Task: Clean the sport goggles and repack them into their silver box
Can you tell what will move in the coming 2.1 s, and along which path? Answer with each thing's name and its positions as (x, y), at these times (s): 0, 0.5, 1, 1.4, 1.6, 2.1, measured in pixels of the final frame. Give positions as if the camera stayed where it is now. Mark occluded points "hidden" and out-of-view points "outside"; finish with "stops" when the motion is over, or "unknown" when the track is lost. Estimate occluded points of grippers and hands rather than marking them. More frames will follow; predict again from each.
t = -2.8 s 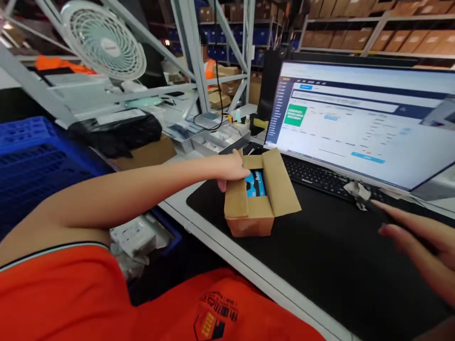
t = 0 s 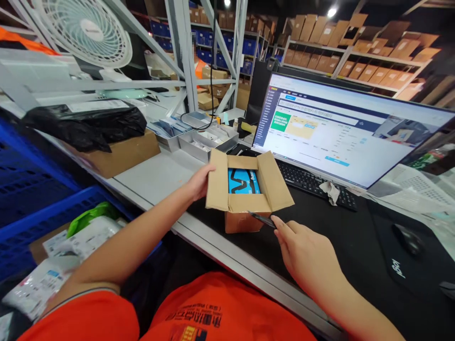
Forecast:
brown cardboard box: (246, 194) (244, 194) (247, 192) (243, 185) (244, 186) (247, 192)
black utility knife: (264, 220) (320, 212) (366, 205) (356, 206) stops

